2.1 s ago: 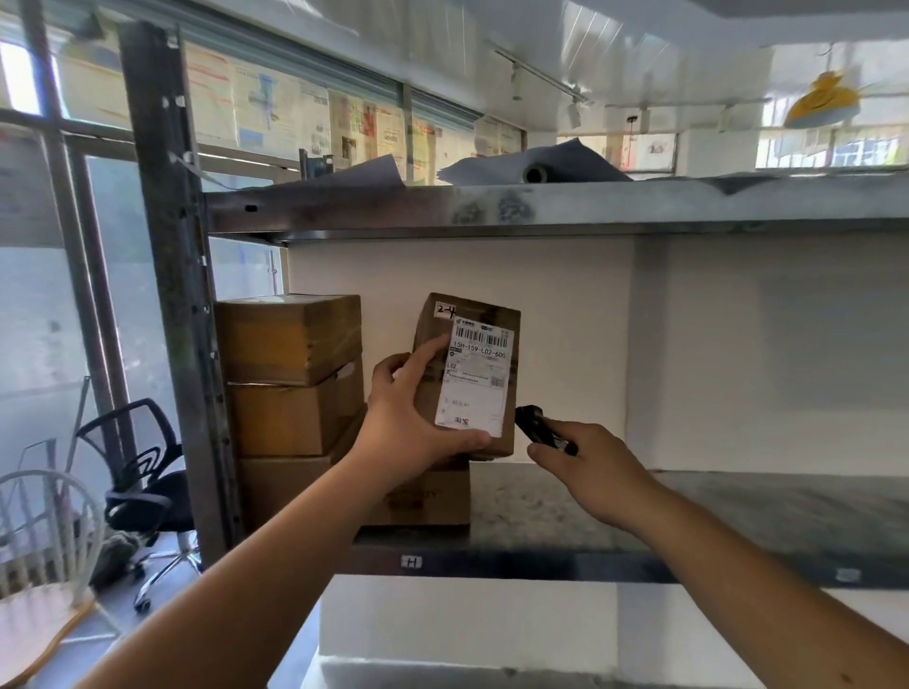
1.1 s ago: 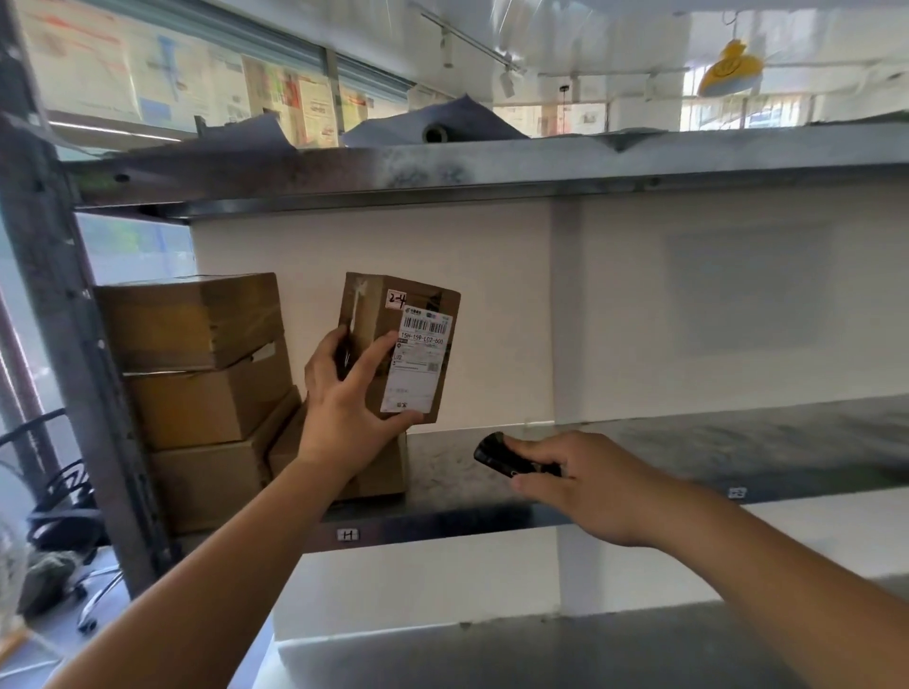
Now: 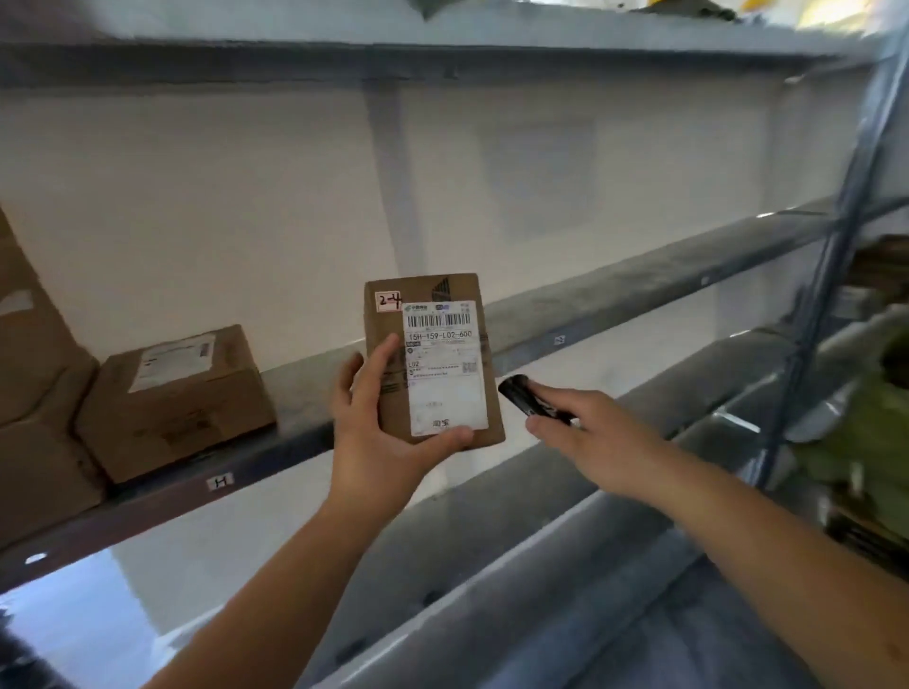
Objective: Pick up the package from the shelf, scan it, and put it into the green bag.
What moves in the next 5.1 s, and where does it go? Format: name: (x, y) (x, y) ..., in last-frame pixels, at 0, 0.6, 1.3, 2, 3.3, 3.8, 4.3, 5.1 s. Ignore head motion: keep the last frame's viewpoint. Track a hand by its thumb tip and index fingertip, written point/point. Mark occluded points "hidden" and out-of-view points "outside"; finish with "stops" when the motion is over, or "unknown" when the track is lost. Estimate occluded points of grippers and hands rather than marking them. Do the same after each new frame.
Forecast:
small cardboard box marked 2-4: (432, 362) (614, 530) (906, 569) outside outside outside outside (901, 428)
black handheld barcode scanner: (528, 399) (744, 632) outside outside outside outside outside outside
left hand: (476, 443)/(403, 343) (661, 680)/(591, 520) outside outside outside outside outside outside/(875, 370)
right hand: (530, 411)/(518, 375) (722, 668)/(740, 584) outside outside outside outside outside outside

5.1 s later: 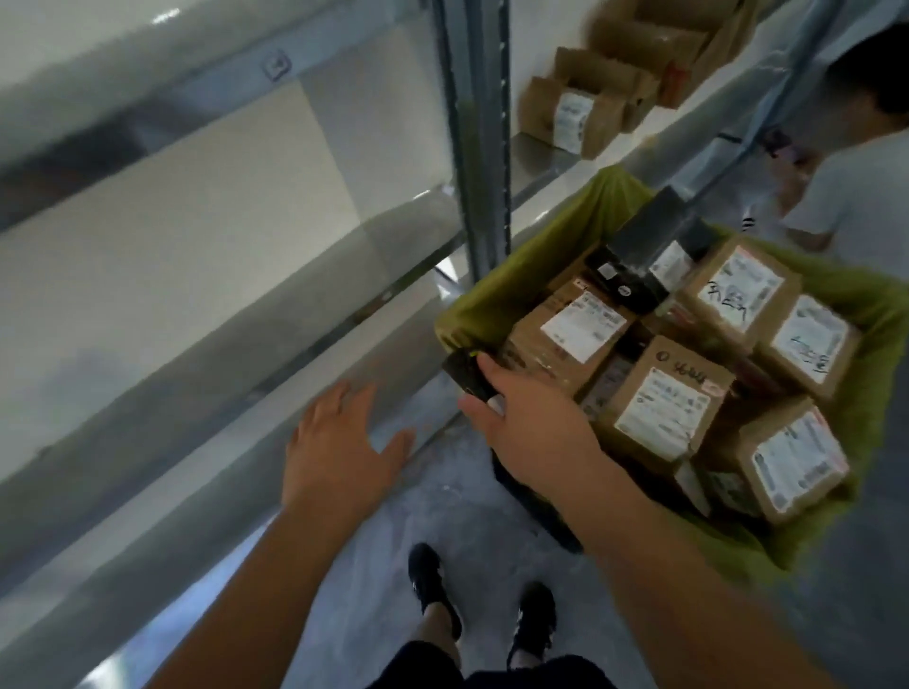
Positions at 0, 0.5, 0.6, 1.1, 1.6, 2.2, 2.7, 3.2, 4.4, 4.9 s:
black handheld barcode scanner: (473, 378) (59, 679) outside hidden hidden hidden hidden hidden hidden hidden
left hand: (410, 424)/(370, 374) outside outside unknown
right hand: (465, 391)/(482, 343) outside/(59, 623) outside unknown

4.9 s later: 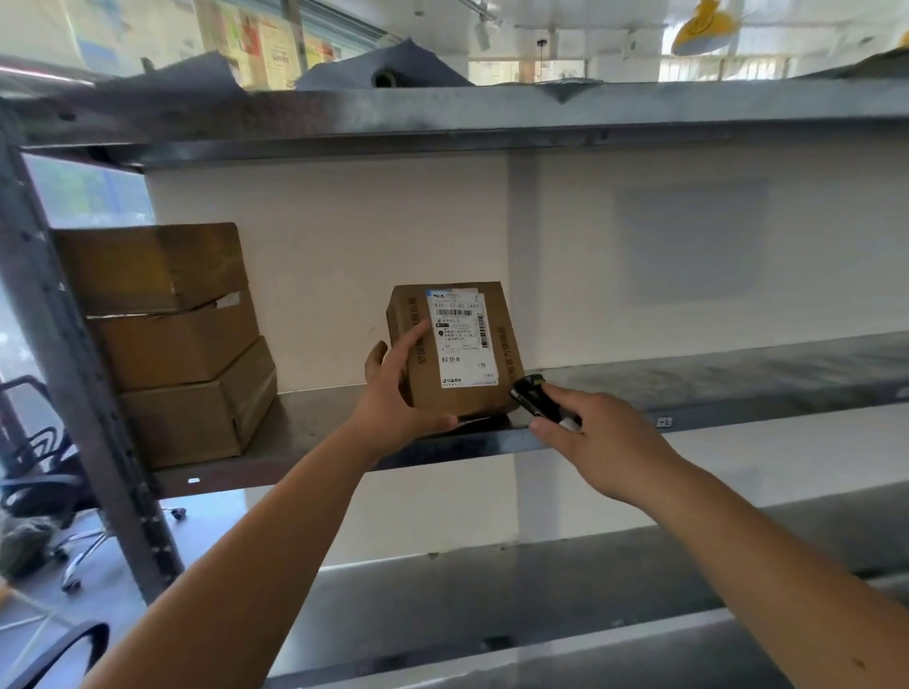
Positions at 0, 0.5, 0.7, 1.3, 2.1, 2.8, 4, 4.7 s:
wide cardboard box with printed text and white label: (454, 351) (467, 358) (465, 356) (479, 348) (480, 345) (476, 347) stops
black handheld barcode scanner: (540, 399) (552, 389) (550, 388) (561, 408) (587, 448) (552, 457) (565, 478) (564, 484)
left hand: (456, 424)/(425, 323) (456, 436)/(427, 335) (465, 415)/(423, 331) (481, 420)/(455, 332) stops
right hand: (533, 413)/(537, 376) (543, 401)/(543, 372) (541, 399)/(541, 369) (558, 412)/(555, 381) (589, 462)/(581, 422) (550, 475)/(556, 427) (560, 495)/(571, 445) (560, 501)/(569, 451)

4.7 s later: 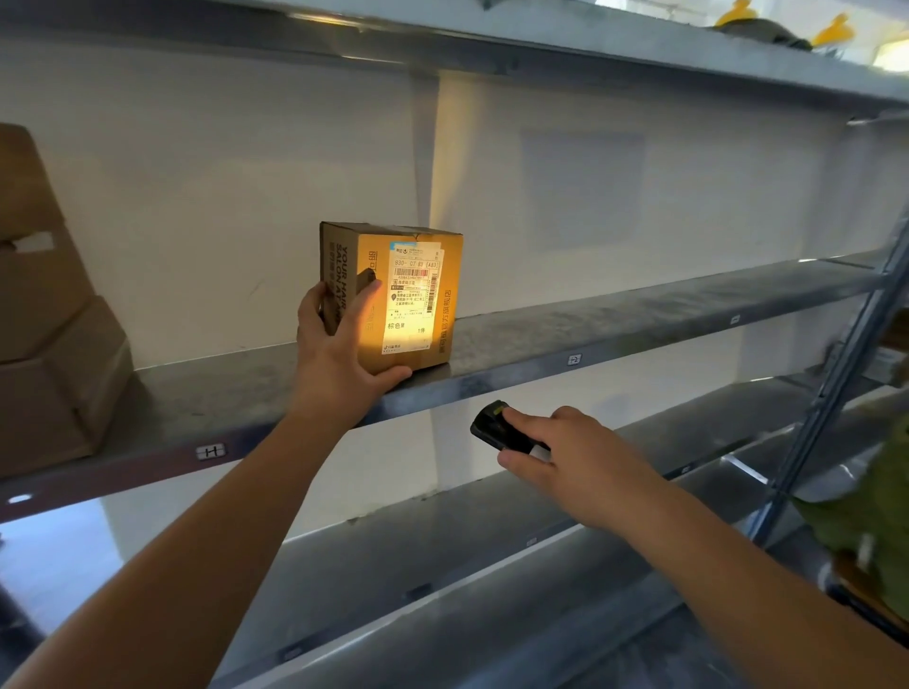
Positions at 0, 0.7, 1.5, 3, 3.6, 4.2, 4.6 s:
wide cardboard box with printed text and white label: (392, 297) (388, 298) (514, 392) outside outside outside outside
black handheld barcode scanner: (503, 429) (505, 437) (596, 525) outside outside outside outside
left hand: (407, 371)/(369, 276) (403, 374)/(371, 281) (514, 494)/(476, 367) outside outside outside outside
right hand: (503, 446)/(503, 396) (506, 456)/(509, 406) (587, 545)/(608, 492) outside outside outside outside

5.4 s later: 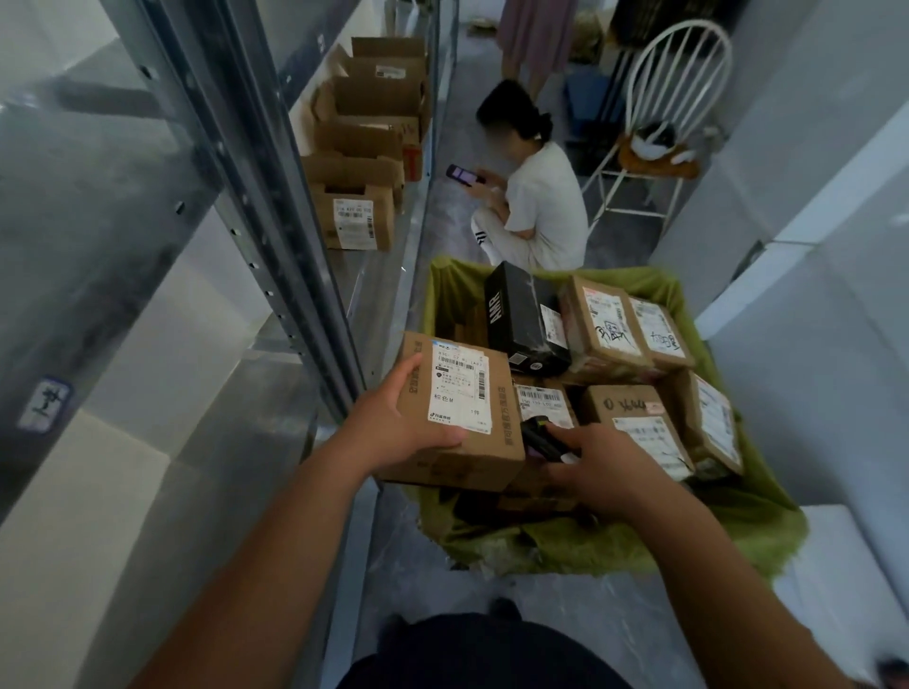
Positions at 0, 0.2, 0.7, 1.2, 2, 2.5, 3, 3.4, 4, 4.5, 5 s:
wide cardboard box with printed text and white label: (454, 408) (466, 402) (468, 411) (464, 422) (462, 441) (487, 437) (504, 427) (497, 434) (493, 432) stops
black handheld barcode scanner: (545, 440) (559, 444) (576, 438) (578, 426) (578, 466) (596, 470) (618, 477) (612, 473) (601, 469) (602, 465) (578, 450)
left hand: (467, 436)/(421, 347) (481, 431)/(436, 340) (480, 443)/(436, 354) (478, 450)/(437, 363) (475, 477)/(437, 382) (500, 470)/(457, 381) (518, 462)/(473, 370) (520, 454)/(469, 382) (506, 448)/(478, 399) (525, 459)/(501, 411) (520, 468)/(492, 401)
right hand: (541, 461)/(541, 418) (554, 465)/(556, 418) (570, 468)/(580, 415) (571, 447)/(576, 424) (573, 498)/(596, 434) (589, 498)/(607, 449) (609, 503)/(623, 467) (602, 497)/(627, 449) (592, 494)/(604, 461) (592, 490)/(602, 466) (570, 476)/(578, 439)

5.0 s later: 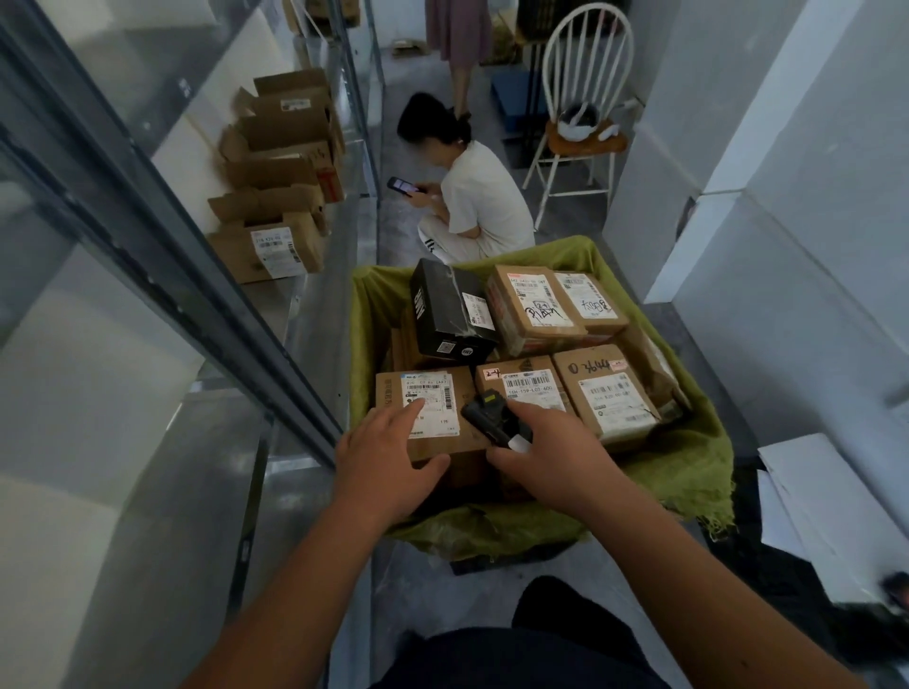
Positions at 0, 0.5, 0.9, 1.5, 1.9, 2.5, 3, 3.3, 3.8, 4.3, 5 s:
black handheld barcode scanner: (496, 420) (460, 439) outside hidden hidden hidden hidden hidden hidden hidden hidden
left hand: (449, 450)/(417, 392) (446, 508)/(366, 482) outside unknown
right hand: (489, 446)/(498, 410) (470, 467)/(441, 400) outside unknown

